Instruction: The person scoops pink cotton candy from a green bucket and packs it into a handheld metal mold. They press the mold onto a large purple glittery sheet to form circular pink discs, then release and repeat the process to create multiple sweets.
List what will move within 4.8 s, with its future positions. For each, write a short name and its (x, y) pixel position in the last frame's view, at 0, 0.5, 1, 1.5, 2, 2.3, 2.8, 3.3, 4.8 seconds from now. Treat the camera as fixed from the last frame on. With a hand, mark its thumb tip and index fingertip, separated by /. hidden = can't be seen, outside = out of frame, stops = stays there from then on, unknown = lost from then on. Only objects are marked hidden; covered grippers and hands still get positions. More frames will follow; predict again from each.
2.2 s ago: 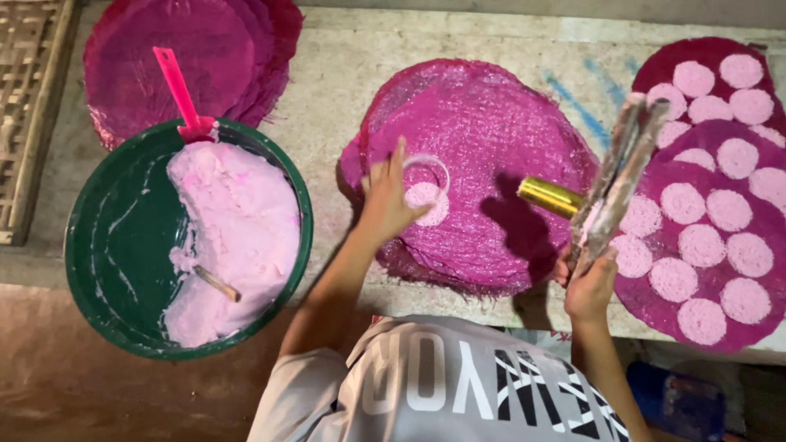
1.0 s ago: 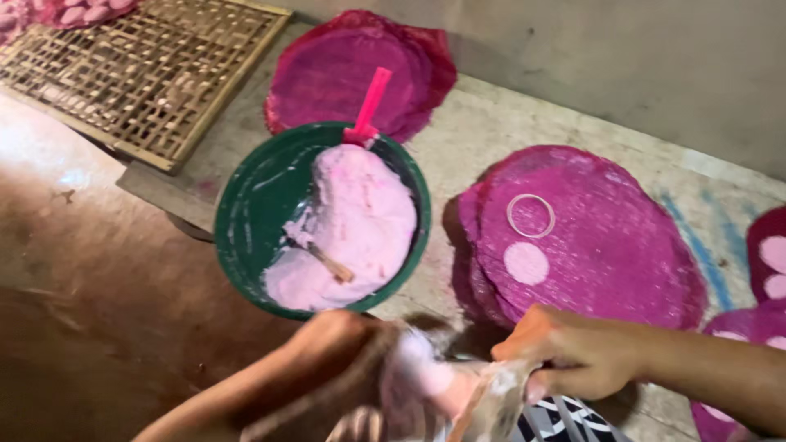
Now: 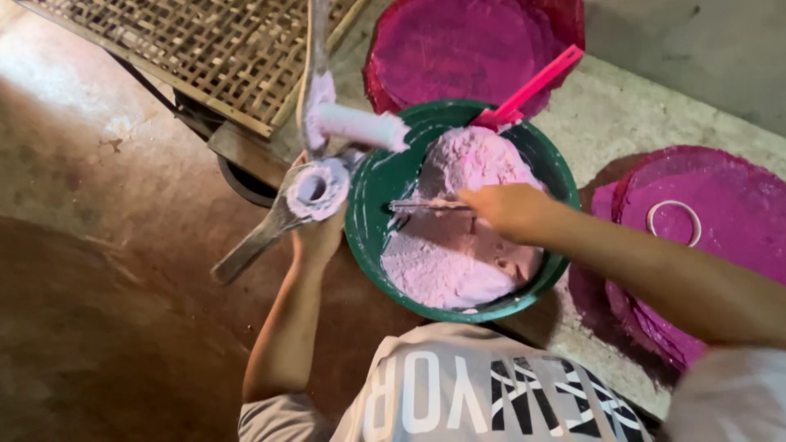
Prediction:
hand dough press with brass barrel: (319, 178) (348, 201) (347, 186) (330, 135) (431, 205) (383, 176) (343, 166) (341, 170) (357, 178)
long metal spatula knife: (445, 205) (521, 169) (490, 149) (470, 194) (520, 225) (491, 205) (453, 228) (464, 248) (464, 185)
left hand: (344, 190)/(337, 174) (353, 238)/(357, 215) (366, 227)/(370, 199) (368, 170)/(364, 157) (424, 202)/(422, 171) (402, 182)/(390, 160) (372, 188)/(369, 173) (365, 196)/(362, 176) (369, 196)/(361, 168)
right hand: (477, 211)/(467, 205) (577, 188)/(544, 157) (534, 177)/(512, 135) (500, 215)/(481, 191) (485, 235)/(461, 203) (535, 232)/(489, 177) (495, 253)/(480, 243) (485, 259)/(489, 276) (494, 221)/(490, 203)

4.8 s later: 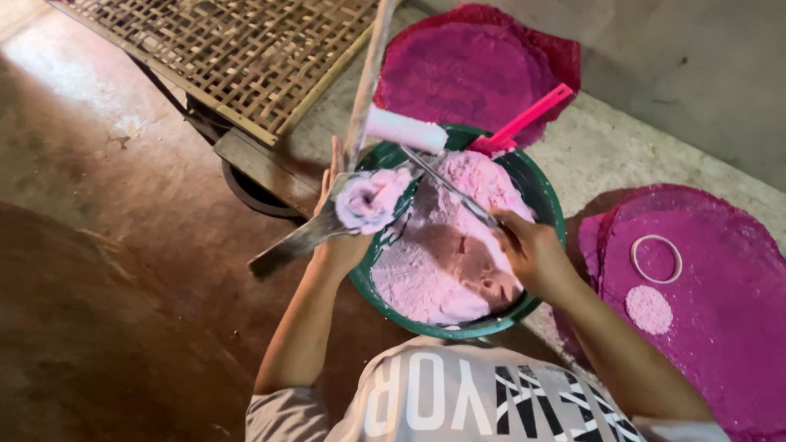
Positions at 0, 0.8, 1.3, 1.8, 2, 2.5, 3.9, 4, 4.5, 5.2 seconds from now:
hand dough press with brass barrel: (365, 187) (381, 188) (382, 188) (398, 212) (405, 214) (376, 195) (281, 164) (333, 193) (543, 292) (739, 375)
long metal spatula knife: (467, 200) (446, 252) (463, 226) (493, 236) (495, 226) (435, 215) (455, 249) (440, 245) stops
left hand: (375, 205)/(369, 178) (393, 197)/(362, 154) (392, 198)/(376, 166) (402, 227)/(396, 196) (407, 232)/(403, 183) (390, 199)/(357, 159) (368, 221)/(350, 187) (392, 240)/(378, 211) (529, 308)/(527, 286) (717, 409)/(737, 386)
right hand: (496, 237)/(493, 219) (464, 269)/(450, 243) (499, 255)/(478, 224) (522, 259)/(495, 229) (498, 250)/(485, 226) (472, 255)/(458, 210) (492, 267)/(480, 223) (471, 251)/(464, 201) (683, 346)/(716, 283) outside

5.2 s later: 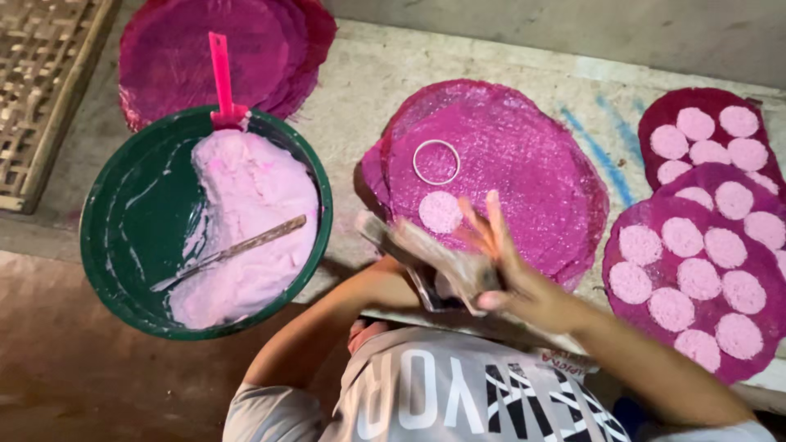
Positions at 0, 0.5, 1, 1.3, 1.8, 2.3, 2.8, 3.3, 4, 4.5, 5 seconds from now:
hand dough press with brass barrel: (445, 270) (581, 198) (579, 171) (569, 171) (486, 170) (466, 146) (471, 151) (458, 154) (463, 138) (553, 164) (583, 191)
white ring mold: (436, 162) (436, 162) (441, 177) (447, 186) (447, 182) (447, 178) (447, 178) (447, 178) (447, 178) (457, 182) (456, 184)
large round purple mesh sheet: (491, 190) (497, 171) (491, 156) stops
left hand: (445, 304)/(461, 275) (414, 154)/(399, 134) (433, 198)/(436, 173) (440, 207)/(449, 195) (398, 94)/(457, 96) (380, 86)/(398, 87) (398, 102)/(411, 102) (389, 90)/(404, 94) (390, 74)/(414, 82) (450, 221)/(453, 155) (450, 218)/(454, 157)
right hand: (484, 299)/(479, 226) (575, 262)/(542, 234) (568, 236)/(545, 214) (563, 227)/(539, 210) (541, 198)/(502, 223) (514, 149)/(517, 203) (507, 155)/(519, 193) (497, 162)/(493, 201) (499, 149)/(499, 176) (583, 202)/(536, 205) (611, 233)/(557, 223)

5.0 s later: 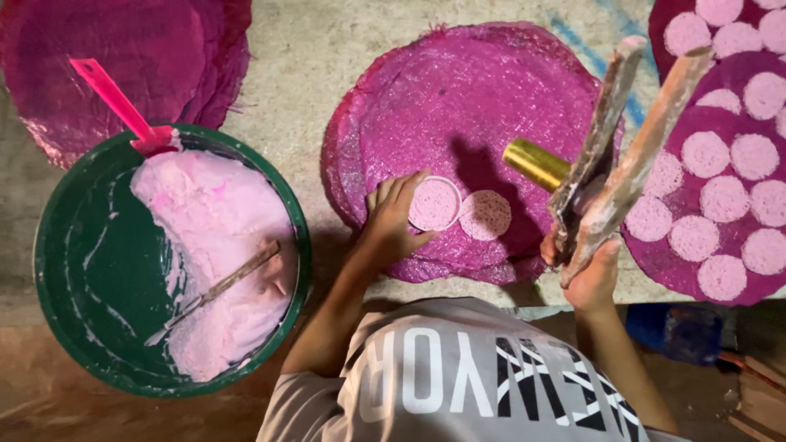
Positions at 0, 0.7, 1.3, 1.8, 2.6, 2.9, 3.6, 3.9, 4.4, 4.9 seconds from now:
hand dough press with brass barrel: (587, 190) (588, 194) (586, 192) (578, 185) (421, 139) (392, 138) (398, 128) (437, 91) (442, 387) outside
white ring mold: (435, 204) (430, 202) (432, 201) (406, 149) (401, 145) stops
left hand: (437, 237)/(427, 169) (422, 230)/(410, 170) (433, 234)/(420, 168) (412, 172)/(384, 113) (309, 77)/(333, 89) (287, 95)/(304, 111) (307, 79)/(319, 96) (338, 50)/(356, 49) (460, 408)/(472, 363) outside
right hand: (626, 249)/(559, 225) (622, 251)/(556, 230) (617, 249)/(552, 232) (615, 241)/(547, 227) (465, 118)/(482, 165) (431, 125)/(464, 166) (439, 121)/(458, 148) (493, 80)/(521, 123) (530, 436)/(490, 335) outside

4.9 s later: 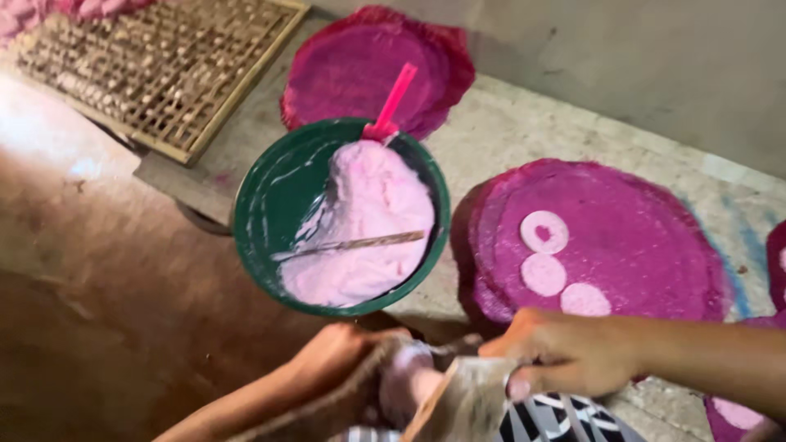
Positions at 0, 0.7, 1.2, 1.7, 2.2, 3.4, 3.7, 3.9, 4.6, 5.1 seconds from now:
hand dough press with brass barrel: (430, 390) (184, 218) (210, 236) (211, 240) (197, 232) (197, 214) (195, 225) (224, 221) (222, 224) (209, 214)
long metal spatula knife: (351, 246) (351, 246) (351, 246) (351, 246) (331, 253) (335, 307) (348, 248) (314, 214) (311, 239) (304, 237)
left hand: (382, 404)/(408, 354) (210, 236)/(210, 224) (238, 234)/(233, 219) (238, 240)/(228, 223) (235, 241)/(223, 219) (227, 240)/(213, 206) (216, 237)/(200, 190) (229, 240)/(224, 191) (244, 244)/(241, 217) (234, 230)/(205, 177)
right hand: (516, 397)/(510, 393) (280, 174)/(282, 117) (299, 207)/(310, 154) (291, 200)/(292, 155) (342, 248)/(340, 228) (312, 315)/(300, 290) (329, 248)/(323, 242) (285, 218)/(275, 206) (248, 241)/(243, 224) (227, 236)/(223, 216)

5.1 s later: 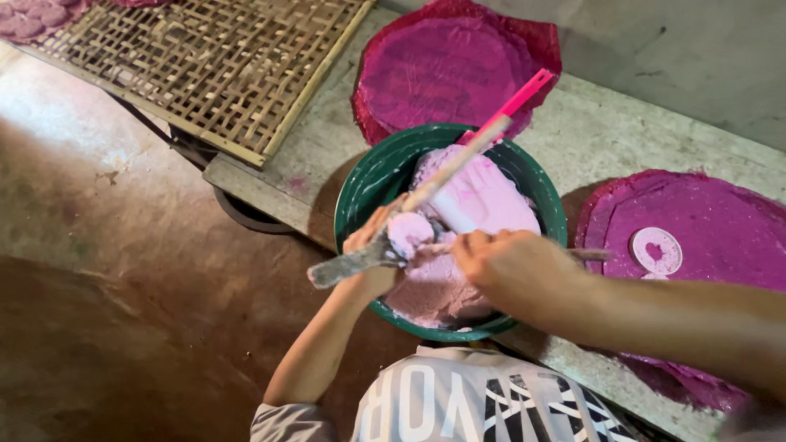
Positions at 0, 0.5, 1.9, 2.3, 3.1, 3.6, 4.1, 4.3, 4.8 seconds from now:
hand dough press with brass barrel: (403, 230) (406, 210) (325, 127) (622, 281) outside (781, 216) (768, 201) (758, 202) outside
white ring mold: (656, 250) (656, 250) (656, 250) (656, 250) (656, 250) (656, 250) (656, 250) (656, 250) (671, 237)
long metal spatula knife: (497, 250) (500, 223) (453, 257) (430, 267) stops
left hand: (425, 246)/(403, 189) (423, 226)/(403, 174) (351, 161)/(340, 137) (573, 329)/(589, 300) outside (690, 130)/(728, 140) (687, 111)/(722, 117) (677, 114)/(716, 118) (656, 247)/(678, 208)
right hand: (474, 262)/(463, 238) (459, 231)/(452, 211) (483, 289)/(460, 254) outside/(711, 166) outside outside outside outside/(778, 264) outside/(785, 277)

